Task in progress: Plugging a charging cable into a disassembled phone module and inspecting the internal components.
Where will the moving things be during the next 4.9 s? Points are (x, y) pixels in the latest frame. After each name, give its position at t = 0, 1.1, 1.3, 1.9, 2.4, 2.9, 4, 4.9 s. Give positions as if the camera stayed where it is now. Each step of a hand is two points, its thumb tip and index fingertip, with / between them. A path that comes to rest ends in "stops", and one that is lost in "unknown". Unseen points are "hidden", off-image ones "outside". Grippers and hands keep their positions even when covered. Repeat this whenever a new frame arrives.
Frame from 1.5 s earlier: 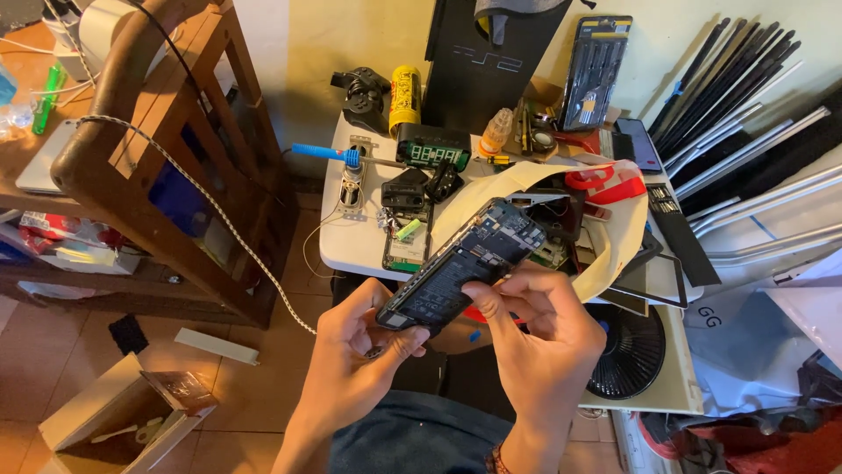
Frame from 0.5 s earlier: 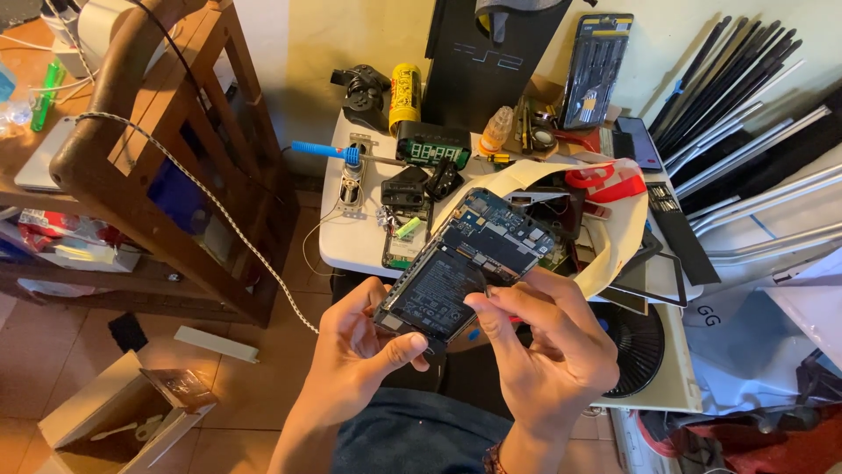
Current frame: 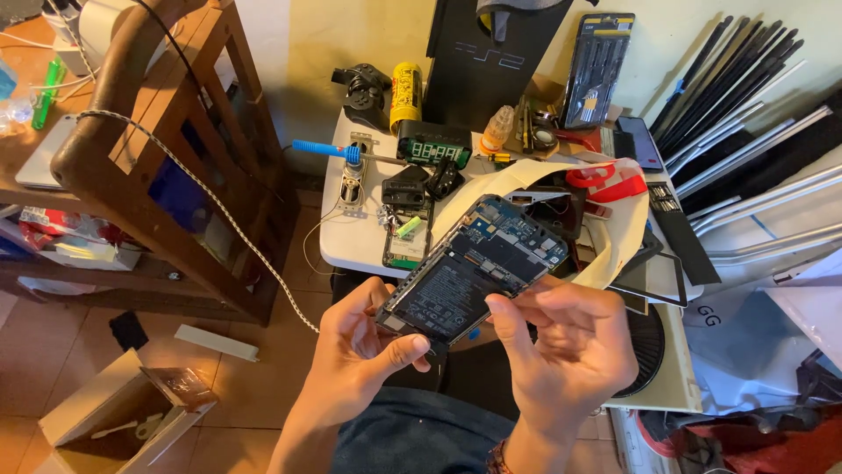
disassembled black smartphone: (471, 271) (485, 281) (491, 286) (492, 288) (488, 287) (487, 286) (486, 277) (495, 283)
left hand: (428, 337)/(389, 334) (438, 343)/(417, 337) (441, 345)/(417, 339) (442, 346)/(417, 342) (441, 347)/(414, 336) (443, 346)/(418, 336) (446, 343)/(420, 340) (456, 346)/(410, 356)
right hand: (495, 296)/(543, 300) (529, 299)/(537, 302) (531, 312)/(544, 250) (535, 319)/(536, 277) (526, 314)/(528, 269) (528, 315)/(528, 269) (532, 287)/(528, 268) (537, 275)/(525, 247)

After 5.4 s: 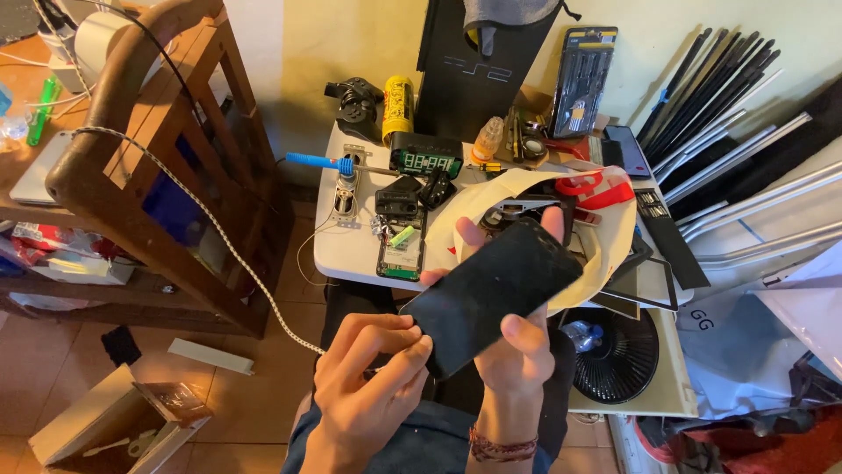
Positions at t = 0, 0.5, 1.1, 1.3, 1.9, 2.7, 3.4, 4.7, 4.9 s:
disassembled black smartphone: (491, 298) (498, 299) (522, 292) (530, 294) (546, 304) (550, 309) (552, 308) (516, 303) (518, 309)
left hand: (417, 333)/(423, 345) (412, 326)/(409, 323) (411, 325)/(408, 315) (414, 325)/(413, 321) (427, 340)/(426, 331) (418, 337)/(426, 336) (423, 344)/(429, 345) (435, 322)/(425, 318) (432, 318)/(431, 314)
right hand: (505, 313)/(551, 219) (526, 332)/(583, 237) (557, 335)/(608, 251) (558, 338)/(614, 250) (551, 315)/(601, 240) (510, 281)/(540, 240) (576, 314)/(620, 244) (510, 307)/(506, 225) (495, 321)/(509, 243)

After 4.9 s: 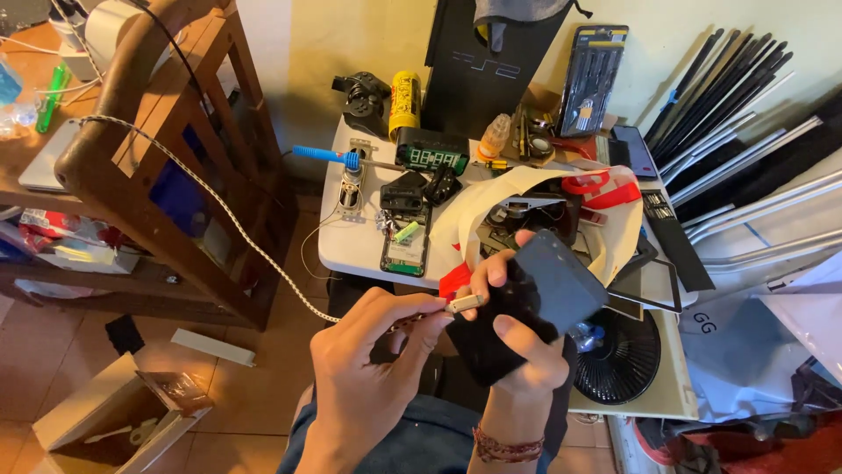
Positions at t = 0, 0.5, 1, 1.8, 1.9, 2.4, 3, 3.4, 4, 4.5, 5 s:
disassembled black smartphone: (526, 305) (528, 335) (495, 359) (487, 357) (510, 355) (572, 354) (562, 354) (559, 353) (568, 358) (570, 355) (558, 339)
white braided charging cable: (236, 225) (237, 227) (235, 225) (233, 228) (234, 228) (254, 234) (251, 232) (252, 233) (247, 233) (243, 235) (242, 240)
left hand: (441, 313)/(440, 308) (450, 314)/(445, 310) (450, 300)/(449, 296) (458, 299)/(453, 304) (452, 302)/(449, 305) (495, 363)/(491, 363) (490, 367)/(489, 364) (489, 368)/(489, 364) (482, 368)/(477, 368) (480, 380)/(474, 366) (485, 370)/(471, 375)
right hand: (503, 317)/(519, 240) (572, 278)/(497, 302) (507, 286)/(476, 275) (493, 286)/(466, 286) (531, 280)/(492, 257) (602, 310)/(600, 316) (572, 321)/(570, 332) (570, 320)/(572, 334) (594, 316)/(597, 335) (617, 319)/(604, 324) (646, 332)/(612, 299)

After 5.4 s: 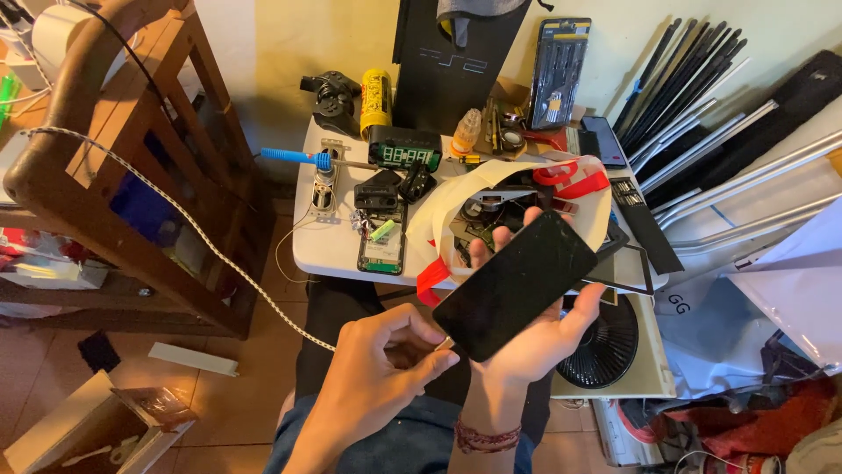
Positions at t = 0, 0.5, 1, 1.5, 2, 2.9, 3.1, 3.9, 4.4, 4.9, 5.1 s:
right hand: (598, 288)/(547, 220) (570, 268)/(503, 214) (566, 274)/(499, 205) (565, 275)/(499, 207) stops

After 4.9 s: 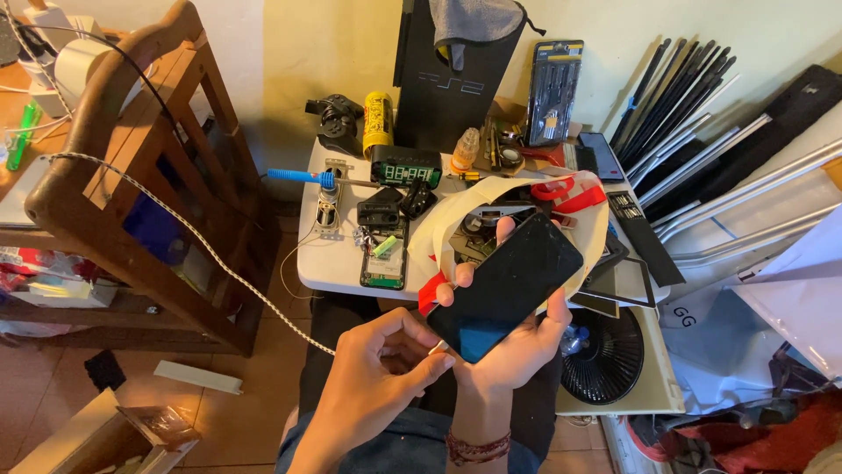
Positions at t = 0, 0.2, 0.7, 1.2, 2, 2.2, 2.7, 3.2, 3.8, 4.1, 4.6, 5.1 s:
disassembled black smartphone: hidden hidden (508, 290) (514, 290) (550, 294) (526, 288) (447, 275) (430, 266) (431, 270) (429, 272) (427, 273) (426, 280)
white braided charging cable: (212, 253) (212, 253) (211, 255) (211, 255) (203, 259) (207, 255) (187, 246) (197, 235) (194, 236) (194, 237) (177, 256) (170, 229)
left hand: (453, 355)/(438, 357) (454, 353)/(438, 357) (451, 353)/(438, 355) (450, 353)/(441, 349) (431, 347)/(427, 347) (416, 329)/(421, 319) (379, 315)/(394, 293) (396, 296)/(403, 307) (398, 303)/(404, 297) (395, 299)/(396, 284) (398, 300)/(398, 287) (406, 302)/(409, 288)

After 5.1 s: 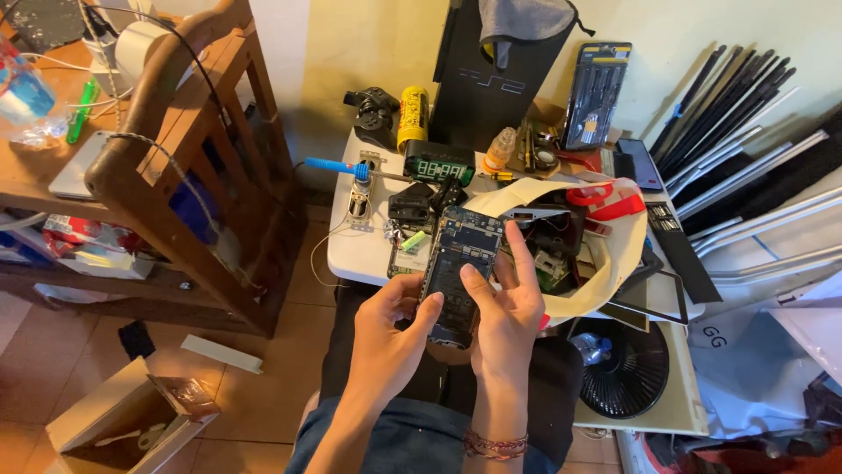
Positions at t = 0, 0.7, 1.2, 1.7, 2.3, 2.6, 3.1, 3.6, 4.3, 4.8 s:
disassembled black smartphone: (459, 275) (470, 281) (490, 287) (487, 289) (497, 282) (523, 281) (542, 273) (503, 255) (491, 235) (486, 233)
left hand: (437, 296)/(440, 283) (459, 288)/(459, 287) (488, 278)/(490, 273) (480, 278)/(488, 272) (488, 292)/(485, 265) (520, 291)/(516, 268) (548, 290)/(539, 259) (513, 270)/(505, 241) (500, 242)/(489, 222) (495, 243)/(484, 222)
right hand: (466, 268)/(509, 223) (478, 266)/(512, 224) (511, 272)/(532, 234) (509, 277)/(530, 237) (522, 275)/(545, 241) (546, 270)/(575, 247) (577, 279)/(587, 262) (553, 280)/(559, 260) (525, 267)/(526, 250) (520, 266)/(518, 252)

